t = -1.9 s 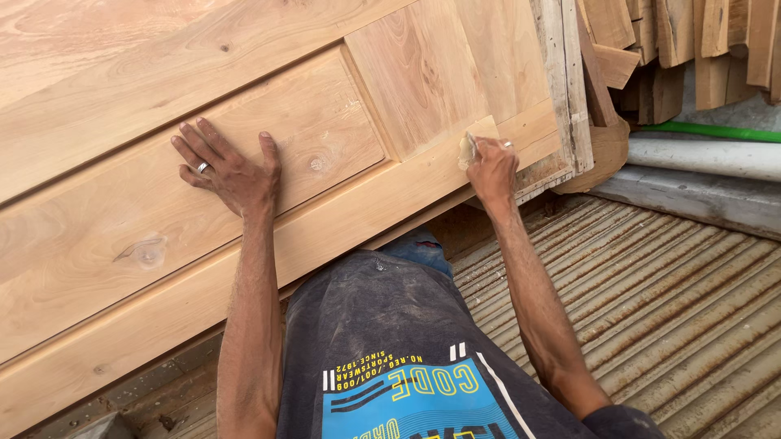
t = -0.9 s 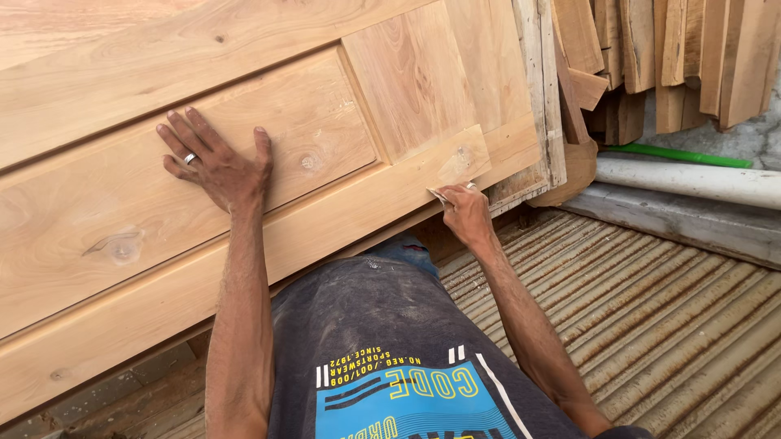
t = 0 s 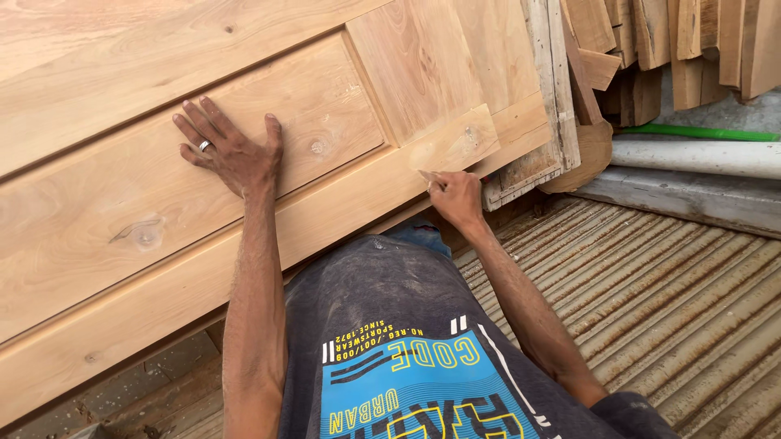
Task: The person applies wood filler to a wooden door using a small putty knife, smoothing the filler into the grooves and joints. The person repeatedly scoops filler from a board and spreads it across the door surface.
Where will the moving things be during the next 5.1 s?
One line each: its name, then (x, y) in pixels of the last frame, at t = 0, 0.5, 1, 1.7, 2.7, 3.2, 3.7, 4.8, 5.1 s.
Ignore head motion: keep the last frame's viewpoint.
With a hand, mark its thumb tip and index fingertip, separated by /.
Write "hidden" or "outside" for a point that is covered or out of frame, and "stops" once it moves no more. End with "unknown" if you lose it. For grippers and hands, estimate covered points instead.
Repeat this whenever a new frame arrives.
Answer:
small flat putty knife: (430, 178) (481, 157) (499, 156) (490, 171) (474, 191) (454, 175) (482, 143) (474, 169) (516, 159)
left hand: (268, 122)/(200, 103) (268, 116)/(197, 99) (275, 119)/(208, 99) (268, 117)/(198, 103) (268, 122)/(200, 102) (270, 135)/(202, 113) (272, 136)/(203, 117) (269, 132)/(199, 111) (271, 141)/(203, 120)
right hand: (441, 184)/(435, 176) (487, 171)/(481, 152) (513, 174)/(501, 157) (495, 183)/(485, 168) (474, 188)/(468, 173) (469, 197)/(457, 182) (493, 152)/(487, 140) (484, 174)/(480, 171) (506, 172)/(500, 156)

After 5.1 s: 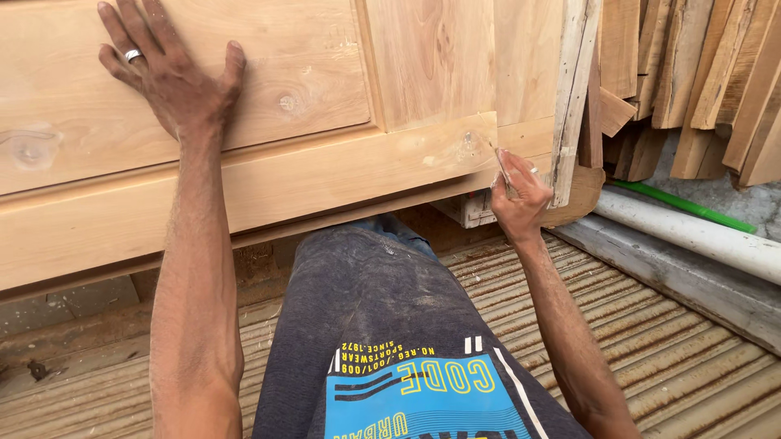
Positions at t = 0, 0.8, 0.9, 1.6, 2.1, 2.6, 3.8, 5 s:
small flat putty knife: (502, 165) (470, 170) (483, 162) (457, 160) (459, 190) (476, 153) (505, 157) (478, 183)
right hand: (488, 176)/(487, 157) (493, 184)/(469, 172) (505, 186)/(480, 173) (475, 181)/(463, 164) (466, 198)/(461, 180) (472, 156)/(472, 164) (522, 172)/(507, 166) (482, 195)/(482, 175)

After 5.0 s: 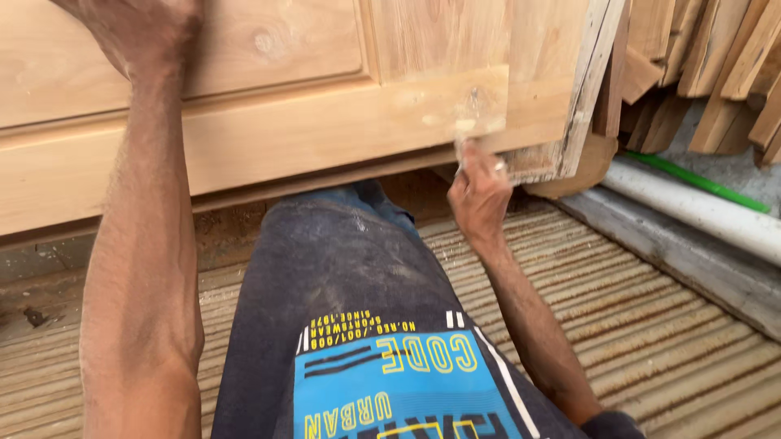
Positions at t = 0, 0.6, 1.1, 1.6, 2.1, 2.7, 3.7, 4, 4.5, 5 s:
small flat putty knife: (466, 150) (451, 121) (378, 153) (269, 151) outside outside outside outside hidden (158, 248)
left hand: outside outside outside (120, 293)/(73, 275) (25, 370)/(62, 357) outside outside outside outside unknown
right hand: (470, 164)/(471, 142) (451, 134)/(448, 120) (387, 155)/(379, 157) (278, 144)/(277, 148) outside outside outside outside unknown

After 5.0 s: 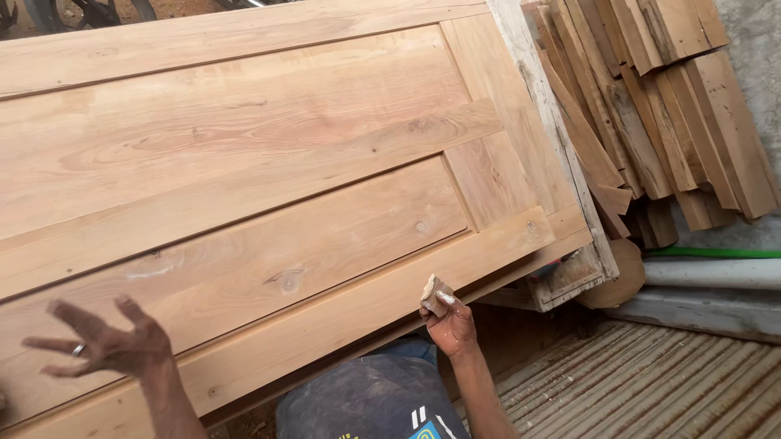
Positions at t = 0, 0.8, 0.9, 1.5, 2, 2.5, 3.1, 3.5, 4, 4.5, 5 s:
small flat putty knife: (436, 295) (445, 162) (448, 158) (484, 162) (489, 146) (440, 160) (466, 165) (497, 160) (456, 169) (445, 181) (462, 157)
left hand: (115, 291)/(51, 304) (384, 185)/(348, 170) (383, 187)/(347, 172) (385, 189)/(351, 173) (386, 192)/(351, 177) (382, 194)/(348, 178) (381, 199)/(346, 179) (386, 199)/(352, 182) (388, 200)/(355, 182) (388, 201)/(356, 183) (393, 195)/(361, 176)
right hand: (444, 294)/(438, 283) (456, 167)/(446, 159) (461, 166)/(449, 156) (490, 166)/(479, 153) (503, 164)/(491, 148) (459, 160)/(443, 161) (482, 165)/(467, 170) (514, 156)/(500, 165) (465, 169)/(454, 166) (460, 181)/(448, 176) (471, 162)/(460, 156)

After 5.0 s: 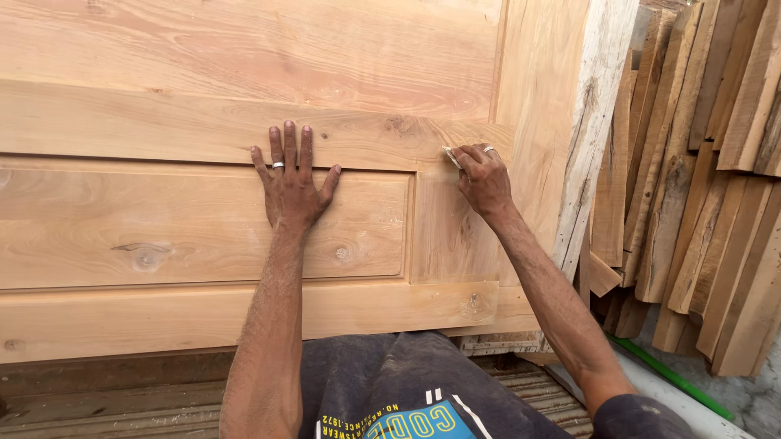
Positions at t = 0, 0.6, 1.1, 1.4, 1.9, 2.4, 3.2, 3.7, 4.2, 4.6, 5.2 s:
small flat putty knife: (453, 157) (499, 123) (502, 118) (470, 138) (530, 154) (490, 138) (497, 146) (408, 124) (375, 120) (405, 115) (360, 129)
left hand: (338, 162)/(305, 117) (341, 157)/(307, 114) (341, 158)/(308, 115) (344, 158)/(310, 115) (343, 158)/(309, 115) (342, 156)/(307, 113) (346, 157)/(311, 114) (339, 158)/(303, 114) (335, 166)/(292, 121) (333, 168)/(288, 125) (337, 169)/(294, 127)
right hand: (459, 169)/(450, 154) (506, 141)/(501, 123) (509, 120)/(511, 117) (481, 143)/(476, 132) (534, 163)/(530, 157) (494, 159)/(491, 136) (505, 149)/(500, 142) (424, 131)/(416, 129) (400, 121)/(379, 119) (432, 120)/(409, 121) (381, 132)/(362, 134)

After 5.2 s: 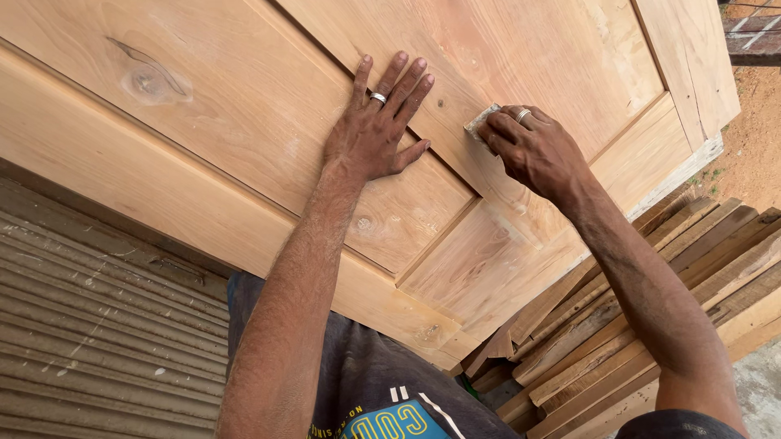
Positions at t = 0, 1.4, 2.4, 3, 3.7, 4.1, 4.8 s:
small flat putty knife: (482, 123) (514, 183) (544, 144) (529, 141) (573, 152) (514, 290) (543, 289)
left hand: (430, 143)/(431, 74) (446, 139)/(450, 72) (443, 129)/(445, 62) (448, 131)/(452, 64) (457, 139)/(459, 71) (452, 148)/(454, 81) (454, 169)/(455, 106)
right hand: (500, 141)/(481, 129) (515, 200)/(528, 181) (546, 146)/(546, 147) (532, 165)/(541, 146) (573, 157)/(567, 161) (522, 297)/(531, 287) (545, 290)/(548, 284)

